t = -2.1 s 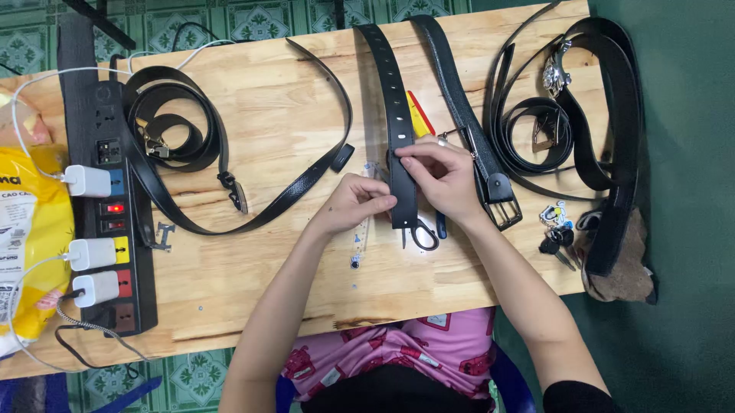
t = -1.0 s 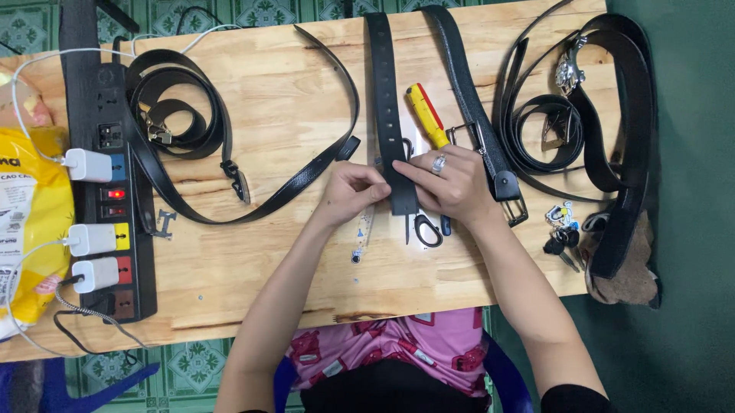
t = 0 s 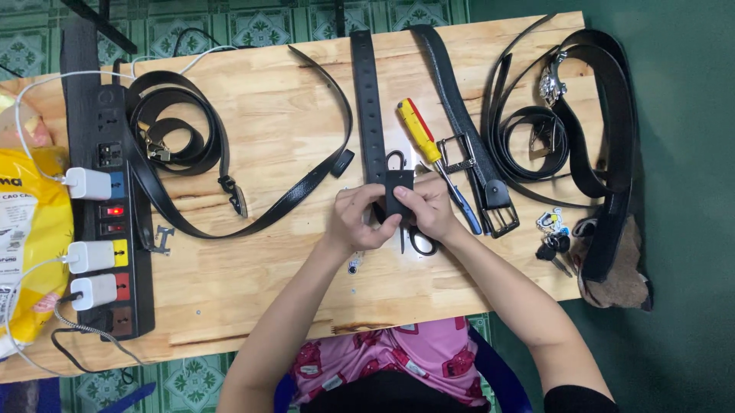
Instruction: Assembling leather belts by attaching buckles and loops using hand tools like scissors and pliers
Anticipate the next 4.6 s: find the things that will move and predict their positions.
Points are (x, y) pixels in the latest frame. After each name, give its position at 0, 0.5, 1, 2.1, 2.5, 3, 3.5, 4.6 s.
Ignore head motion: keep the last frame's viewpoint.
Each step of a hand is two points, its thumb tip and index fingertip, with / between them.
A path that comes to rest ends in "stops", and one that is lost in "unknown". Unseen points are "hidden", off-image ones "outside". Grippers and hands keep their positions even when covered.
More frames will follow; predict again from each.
black leather belt strap with punched holes: (371, 128) (366, 127) (362, 128) (362, 130) (361, 129) (346, 130) stops
left hand: (403, 215)/(386, 193) (404, 210)/(390, 181) (397, 195)/(392, 170) (395, 203)/(398, 180) (400, 201)/(404, 177) (376, 176)/(374, 168) (389, 215)/(374, 181) (395, 211)/(389, 170)
right hand: (398, 186)/(414, 220) (391, 185)/(403, 218) (400, 169)/(403, 167) (402, 202)/(395, 210) (398, 198)/(389, 201) (397, 185)/(406, 142) (392, 206)/(390, 183) (395, 205)/(392, 170)

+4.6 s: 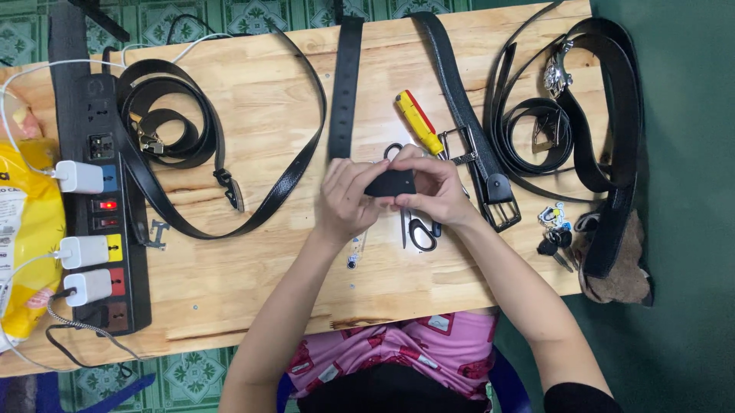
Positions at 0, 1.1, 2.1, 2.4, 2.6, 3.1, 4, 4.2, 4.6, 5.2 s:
black leather belt strap with punched holes: (341, 119) (326, 129) (322, 116) (328, 108) stops
black-handled scissors: (409, 204) (399, 210) (394, 162) (395, 162) (390, 165) (393, 161) (397, 170) stops
left hand: (396, 206)/(390, 164) (345, 176)/(349, 170) (356, 167)/(370, 154) (363, 166)/(373, 146) (368, 163)/(375, 152) (364, 165)/(376, 153) (370, 172)/(377, 161) (369, 172)/(379, 161) (372, 171)/(379, 162) (365, 164)/(373, 154)
right hand: (395, 199)/(392, 163) (389, 232)/(407, 213) (381, 167)/(372, 165) (387, 173)/(377, 178) (382, 173)/(375, 190) (384, 167)/(373, 177) (392, 177)/(376, 165) (393, 178)/(377, 169) (394, 176)/(378, 167) (393, 175)/(374, 162)

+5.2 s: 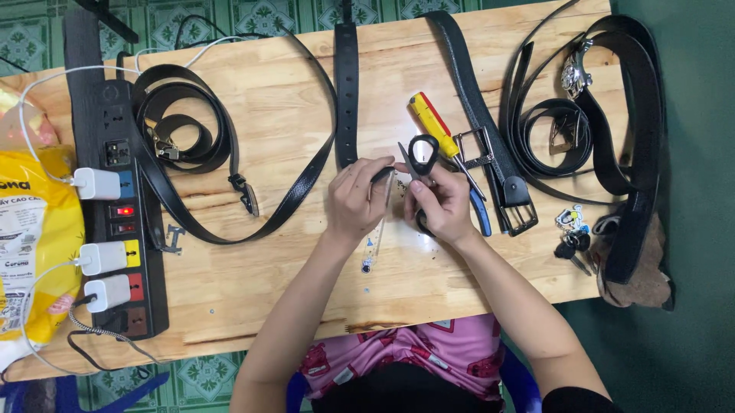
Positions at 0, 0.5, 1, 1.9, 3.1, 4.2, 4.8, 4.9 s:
black-handled scissors: (418, 178) (408, 186) (405, 184) (415, 176) (420, 174) (393, 204) (385, 207) (385, 207)
right hand: (413, 182)/(394, 169) (401, 190)/(398, 177) (402, 188)/(398, 178) (406, 180)/(400, 183) (412, 177)/(408, 168) (394, 211)/(383, 177) (381, 216)/(381, 191) (382, 214)/(380, 191)

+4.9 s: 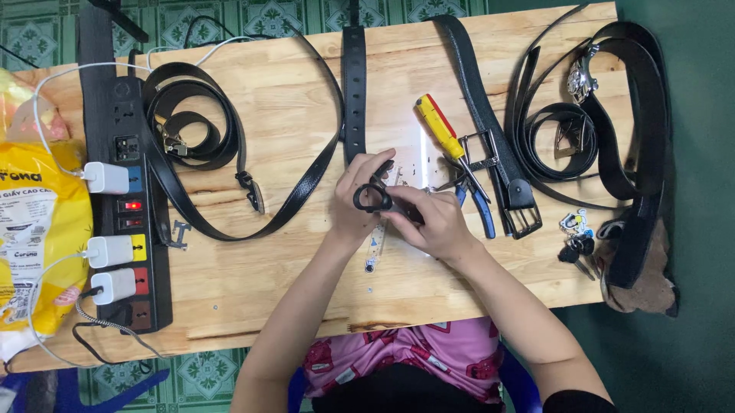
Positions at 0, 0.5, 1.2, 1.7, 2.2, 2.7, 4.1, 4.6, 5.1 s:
black-handled scissors: (390, 205) (388, 205) (388, 202) (394, 198) (388, 209) (387, 210) (394, 197) (393, 203) (408, 201)
left hand: (379, 165)/(397, 148) (374, 173)/(393, 147) (380, 169)/(394, 150) (393, 186)/(398, 153) (385, 186)/(396, 153) (389, 175)/(396, 155) (378, 170)/(394, 152) (392, 170)/(390, 166) (413, 197)/(403, 199)
right hand: (387, 211)/(387, 189) (382, 210)/(383, 188) (382, 206)/(384, 187) (387, 204)/(393, 186) (384, 213)/(383, 194) (385, 215)/(384, 195) (389, 202)/(393, 183) (385, 208)/(389, 188) (400, 203)/(409, 185)

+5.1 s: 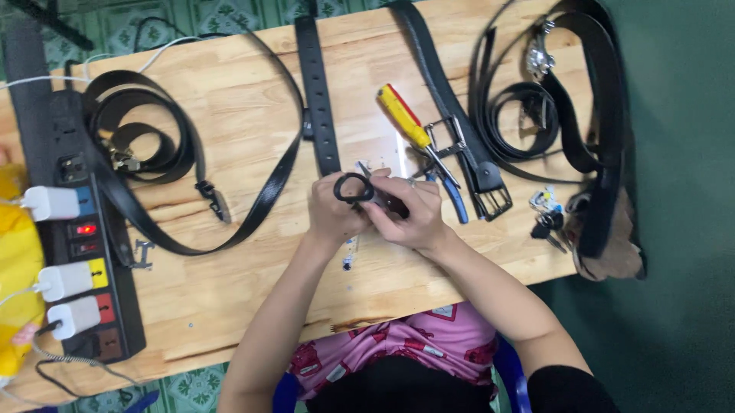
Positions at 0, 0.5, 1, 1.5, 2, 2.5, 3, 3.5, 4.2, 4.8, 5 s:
black leather belt strap with punched holes: (320, 115) (323, 114) (315, 117) (306, 115) stops
black-handled scissors: (373, 196) (373, 193) (360, 190) (358, 187) stops
left hand: (379, 191)/(369, 195) (356, 172)/(351, 177) (349, 172)/(355, 167) (344, 173)/(352, 167) (348, 169)/(352, 166) (363, 176)/(362, 169) (346, 162)/(348, 162) (351, 168)/(356, 169) (348, 169)/(350, 166) (347, 165)/(351, 165) (347, 167)/(352, 171)
right hand: (366, 199)/(372, 180) (369, 198)/(368, 174) (362, 198)/(357, 178) (363, 194)/(354, 176) stops

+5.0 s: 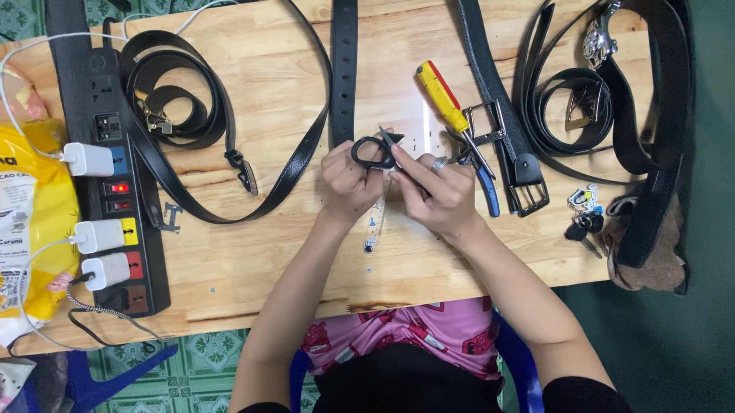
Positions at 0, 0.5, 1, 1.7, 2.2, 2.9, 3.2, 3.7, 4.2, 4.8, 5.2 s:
black-handled scissors: (392, 164) (398, 160) (392, 161) (393, 163) (401, 157) (439, 141) (449, 148) (466, 135) (461, 134) (442, 141) (437, 139)
left hand: (382, 146)/(386, 151) (392, 148)/(399, 152) (382, 144)/(387, 151) (381, 146)/(383, 149) (386, 156)/(394, 168) (392, 152)/(404, 136) (401, 157)/(411, 141) (395, 155)/(400, 139) (388, 143)/(386, 135) (392, 147)/(392, 140) (395, 148)/(396, 141)
right hand: (396, 168)/(389, 151) (400, 164)/(396, 146) (394, 166)/(392, 151) (397, 168)/(392, 153) (398, 161)/(396, 145) (427, 145)/(438, 115) (416, 153)/(421, 133) (429, 144)/(430, 139) (427, 138)/(430, 136) (410, 152)/(412, 140) (413, 146)/(409, 147)

